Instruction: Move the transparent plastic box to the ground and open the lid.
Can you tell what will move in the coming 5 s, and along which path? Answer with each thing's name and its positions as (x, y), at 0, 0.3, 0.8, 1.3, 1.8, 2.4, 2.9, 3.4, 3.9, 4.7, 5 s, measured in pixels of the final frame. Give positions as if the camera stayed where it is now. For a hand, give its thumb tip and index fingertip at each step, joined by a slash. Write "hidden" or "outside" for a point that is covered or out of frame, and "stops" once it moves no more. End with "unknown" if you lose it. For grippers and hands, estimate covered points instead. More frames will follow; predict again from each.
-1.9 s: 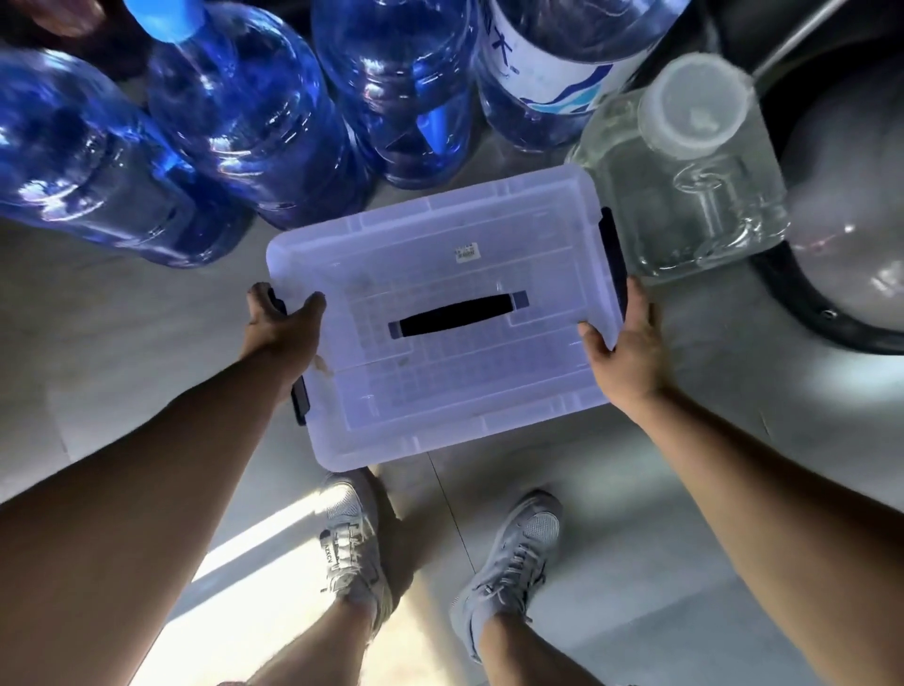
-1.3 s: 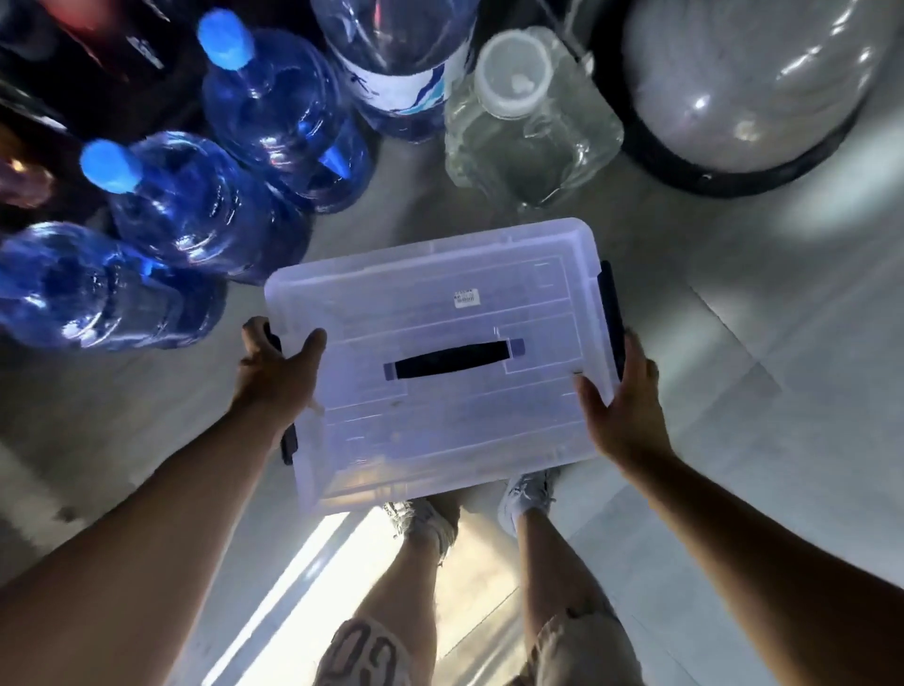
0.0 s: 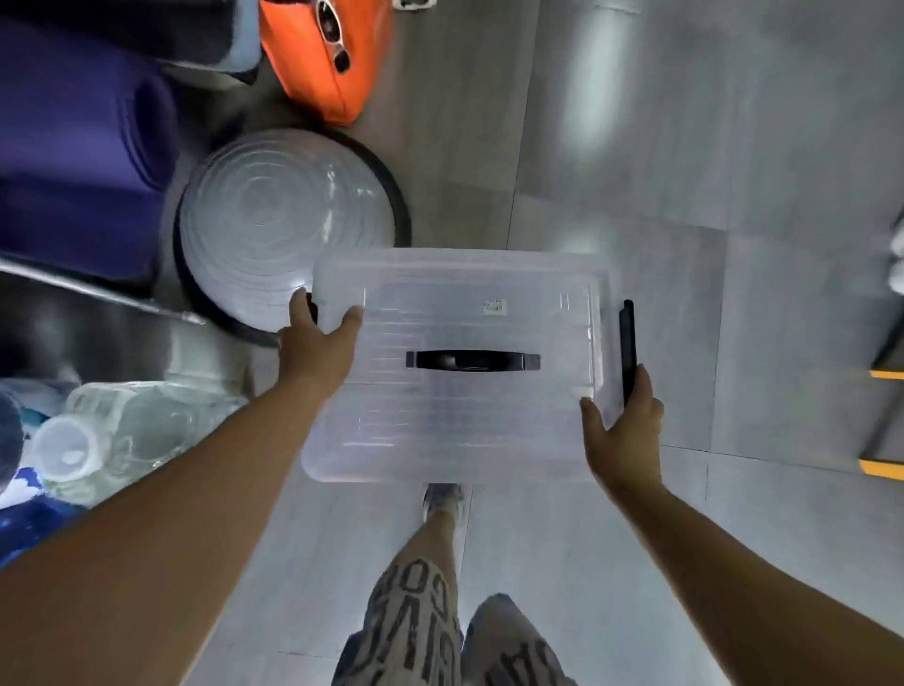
transparent plastic box: (466, 368) (528, 219) outside outside outside outside outside outside outside outside outside
transparent lid with black handle: (470, 361) (525, 225) outside outside outside outside outside outside outside outside outside
left hand: (359, 301)/(315, 287) (418, 160)/(372, 152) outside outside outside outside outside outside outside outside outside
right hand: (588, 400)/(641, 366) (649, 249)/(701, 216) outside outside outside outside outside outside outside outside outside

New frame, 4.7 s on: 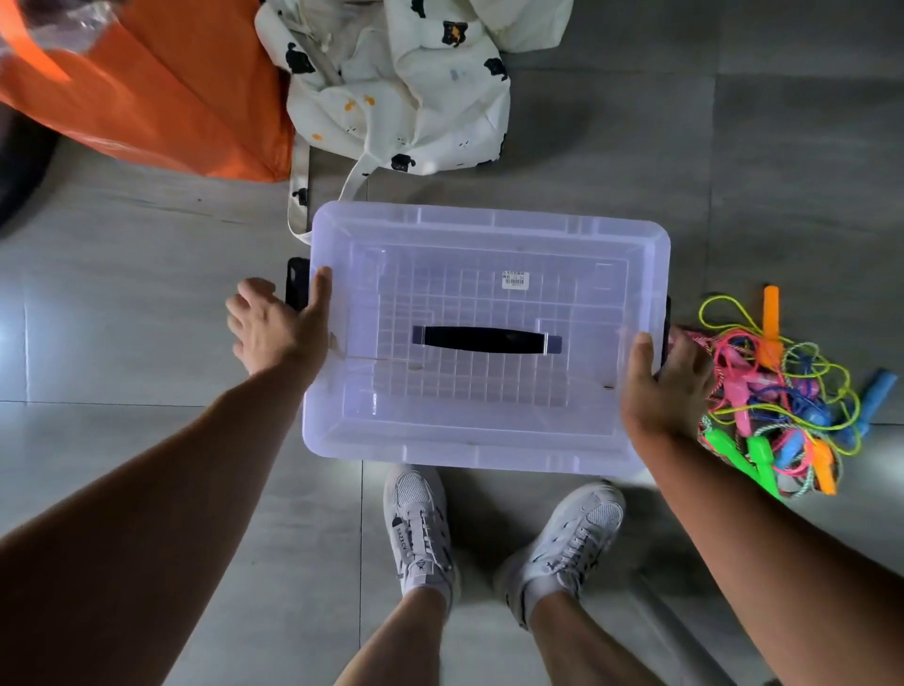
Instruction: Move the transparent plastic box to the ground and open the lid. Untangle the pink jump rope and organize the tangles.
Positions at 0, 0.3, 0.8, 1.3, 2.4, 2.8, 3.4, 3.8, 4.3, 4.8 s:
transparent lid with black handle: (486, 339) (483, 341) (487, 322) (493, 205) (472, 191) stops
left hand: (324, 274)/(278, 295) (332, 344)/(312, 366) (326, 337)/(302, 336) (313, 154)/(307, 202) (455, 190)/(428, 184) (672, 366)/(619, 355) outside outside/(898, 333) (841, 362)/(792, 345) (765, 354)/(738, 334)
right hand: (645, 337)/(669, 332) (626, 378)/(655, 372) (632, 386)/(684, 351) (687, 189)/(680, 221) (640, 256)/(649, 255) (806, 484)/(825, 465) outside outside outside (812, 399)/(810, 365)

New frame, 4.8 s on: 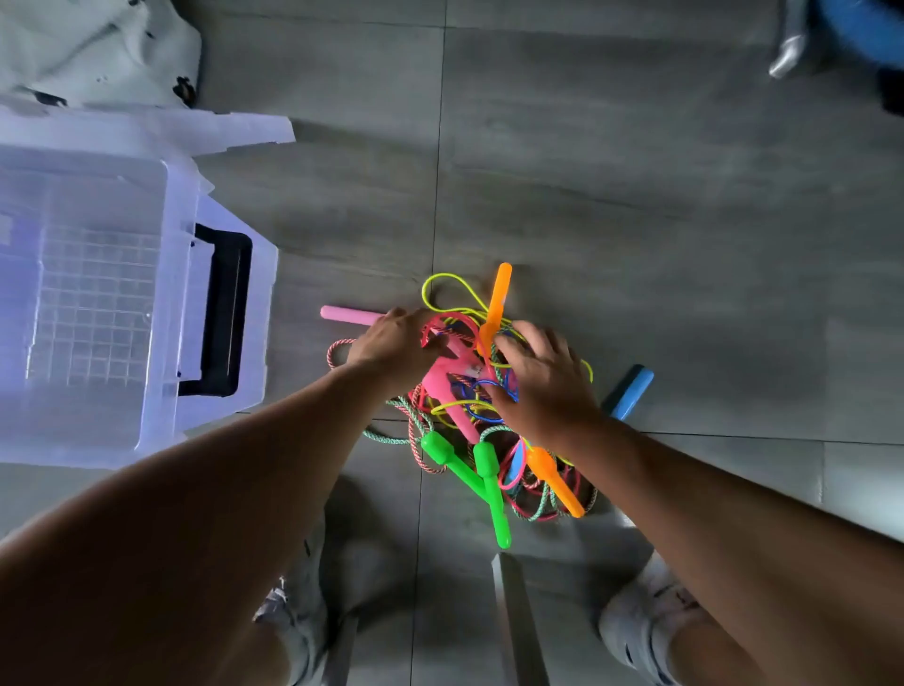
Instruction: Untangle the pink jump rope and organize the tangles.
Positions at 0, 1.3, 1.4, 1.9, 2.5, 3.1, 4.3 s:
pink jump rope: (445, 361) (503, 497) (530, 507) (440, 441) (413, 381) (460, 424) (465, 397)
left hand: (449, 335)/(437, 313) (542, 363)/(539, 400) (537, 343)/(539, 366) (454, 331)/(461, 371) (361, 213)/(350, 218) (508, 327)/(517, 392) (522, 318)/(483, 366)
right hand: (494, 389)/(503, 349) (607, 345)/(584, 383) (638, 339)/(626, 369) (609, 319)/(575, 361) (555, 449)/(561, 488) (575, 426)/(607, 429) (639, 378)/(663, 380)

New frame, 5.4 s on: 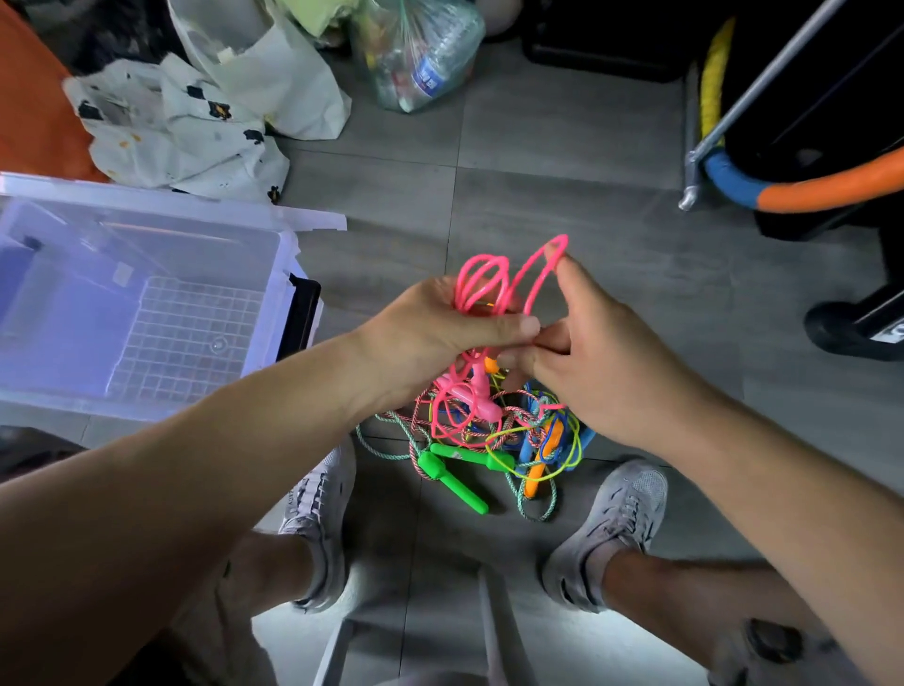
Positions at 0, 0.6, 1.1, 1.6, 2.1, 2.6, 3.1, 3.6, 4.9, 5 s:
pink jump rope: (477, 318) (442, 321) (457, 322) (482, 340) (483, 305) (472, 317) (477, 337) (462, 321) stops
left hand: (539, 336)/(516, 338) (437, 268)/(439, 279) (491, 254)/(484, 270) (546, 311)/(536, 323) (527, 292)/(518, 299) (535, 352)/(515, 343) (535, 304)/(517, 307) (521, 275)/(489, 304) (501, 252)/(498, 265) (501, 257)/(501, 268)
right hand: (506, 349)/(526, 256) (556, 346)/(558, 350) (541, 334)/(558, 351) (572, 271)/(566, 253) (543, 367)/(517, 356) (520, 327)/(523, 337) (563, 299)/(556, 329) (503, 352)/(501, 367) (500, 384)/(495, 370) (502, 392)/(506, 392)

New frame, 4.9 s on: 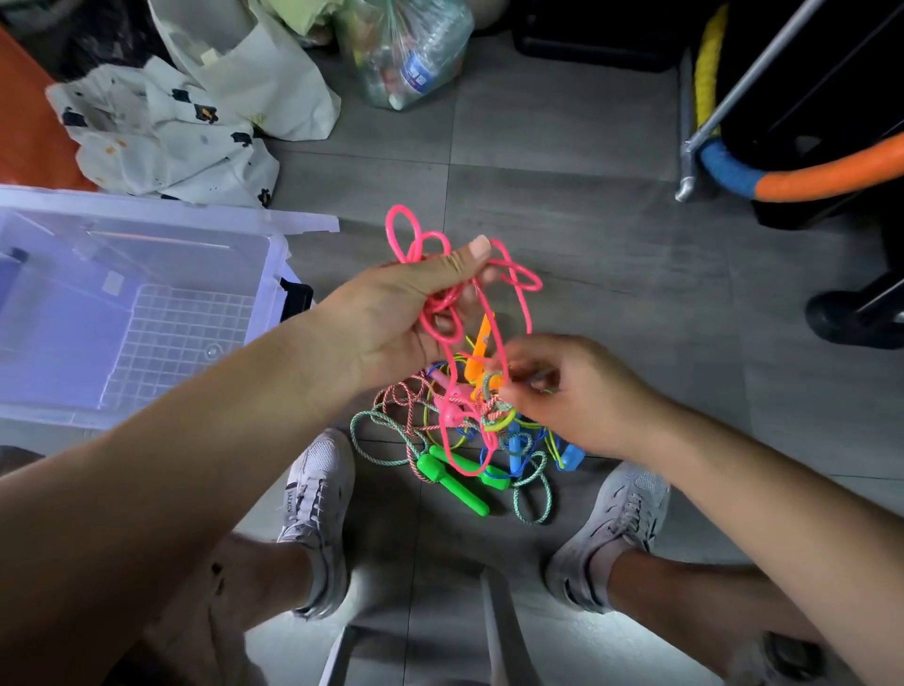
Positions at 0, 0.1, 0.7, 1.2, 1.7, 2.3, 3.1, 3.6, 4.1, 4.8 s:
pink jump rope: (455, 318) (457, 323) (487, 332) (469, 322) (483, 316) (504, 311) (488, 343) (477, 341) (476, 352) (479, 343)
left hand: (491, 252)/(488, 267) (491, 258)/(491, 270) (526, 341)/(511, 335) (513, 287)/(514, 297) (520, 327)/(524, 316) (533, 343)/(536, 345) (526, 359)/(521, 334) (487, 339)/(468, 345) (486, 348)/(477, 339) (466, 332)/(449, 342)
right hand: (495, 388)/(490, 373) (498, 394)/(502, 395) (572, 252)/(555, 280) (489, 348)/(487, 331) (535, 291)/(540, 316) (598, 224)/(596, 255) (521, 308)/(535, 332) (577, 260)/(585, 288) (558, 281)/(551, 300) (583, 281)/(573, 282)

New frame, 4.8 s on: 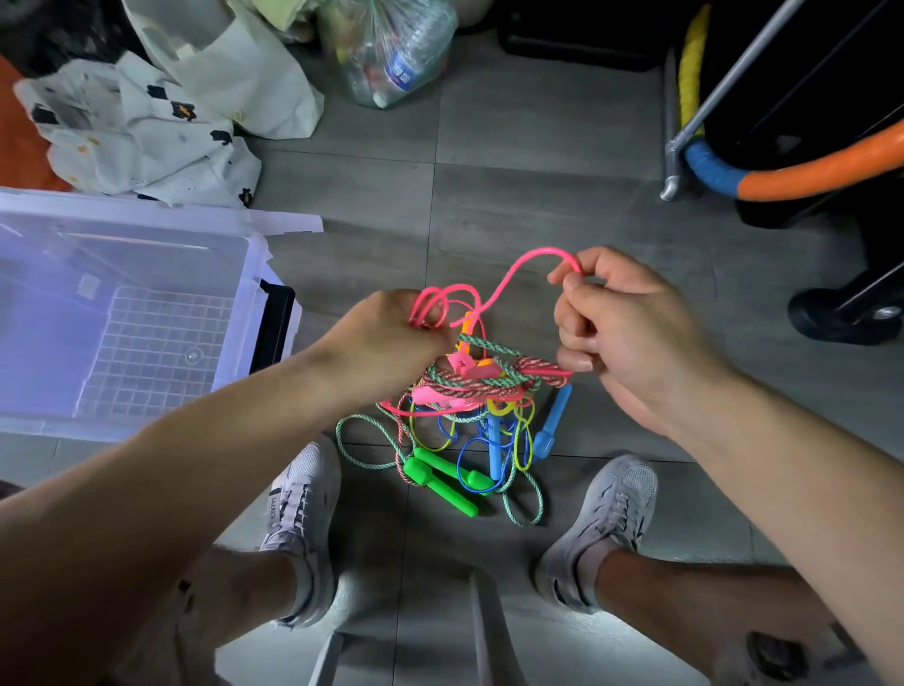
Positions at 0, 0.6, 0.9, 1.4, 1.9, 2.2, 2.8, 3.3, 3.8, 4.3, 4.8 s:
pink jump rope: (459, 347) (452, 369) (458, 371) (462, 381) (465, 376) (477, 374) (464, 361) (462, 361) (464, 360) (452, 368) (450, 371)
left hand: (447, 335)/(430, 346) (477, 359)/(452, 379) (478, 361)/(465, 374) (493, 351)/(480, 348) (504, 356)/(481, 349) (506, 388)/(491, 381) (514, 349)/(456, 358) (498, 361)/(445, 362) (504, 380)/(526, 336) (493, 372)/(503, 354) (500, 361)/(498, 353)
right hand: (564, 283)/(553, 284) (542, 367)/(548, 370) (514, 368)/(528, 377) (523, 333)/(537, 361) (515, 328)/(521, 360) (520, 325)/(531, 357) (518, 328)/(518, 321) (517, 331)/(510, 320) (521, 342)/(509, 319) (500, 375)/(522, 374) (506, 359)/(500, 356)

